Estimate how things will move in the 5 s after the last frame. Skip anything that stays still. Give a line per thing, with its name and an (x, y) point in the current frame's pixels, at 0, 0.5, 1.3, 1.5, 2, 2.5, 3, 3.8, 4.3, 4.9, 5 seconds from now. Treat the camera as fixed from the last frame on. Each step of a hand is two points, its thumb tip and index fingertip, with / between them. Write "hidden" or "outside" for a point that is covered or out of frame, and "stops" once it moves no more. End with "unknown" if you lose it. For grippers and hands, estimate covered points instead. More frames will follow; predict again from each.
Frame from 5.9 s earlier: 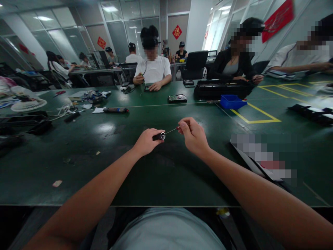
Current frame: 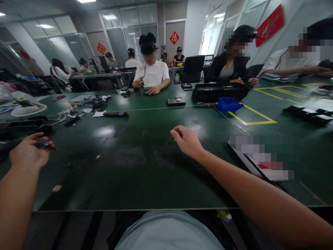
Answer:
black cylindrical part with silver rim: hidden (128, 130) (157, 141) (157, 139) stops
right hand: (172, 131)/(172, 136) (172, 131)/(172, 135) (175, 128)/(175, 132) (178, 127)/(176, 128) (176, 129)/(174, 129) (175, 129)/(174, 129) (172, 132)/(175, 134) (177, 127)/(174, 127) (182, 121)/(179, 127) (179, 126)/(176, 128) (179, 126)/(176, 129)

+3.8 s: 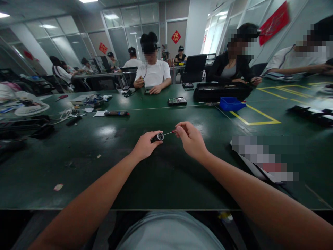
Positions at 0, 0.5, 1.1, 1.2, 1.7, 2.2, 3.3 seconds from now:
left hand: (161, 142)/(163, 132) (162, 142)/(165, 132) (162, 143)/(165, 133) (163, 143)/(165, 134) (163, 145)/(167, 137) (163, 145)/(166, 136) (164, 134)/(163, 132)
right hand: (178, 127)/(175, 127) (183, 121)/(180, 127) (180, 126)/(177, 128) (180, 126)/(177, 129) (175, 130)/(174, 132) (177, 130)/(175, 131) (178, 128)/(177, 130)

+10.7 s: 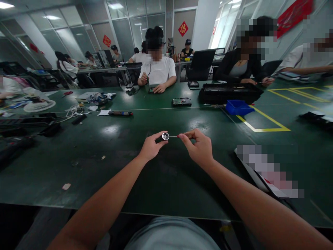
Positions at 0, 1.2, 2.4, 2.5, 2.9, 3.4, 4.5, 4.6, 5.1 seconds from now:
right hand: (181, 135)/(184, 138) (186, 131)/(183, 131) (189, 130)/(185, 132) (189, 130)/(185, 131) (185, 132)/(183, 133) stops

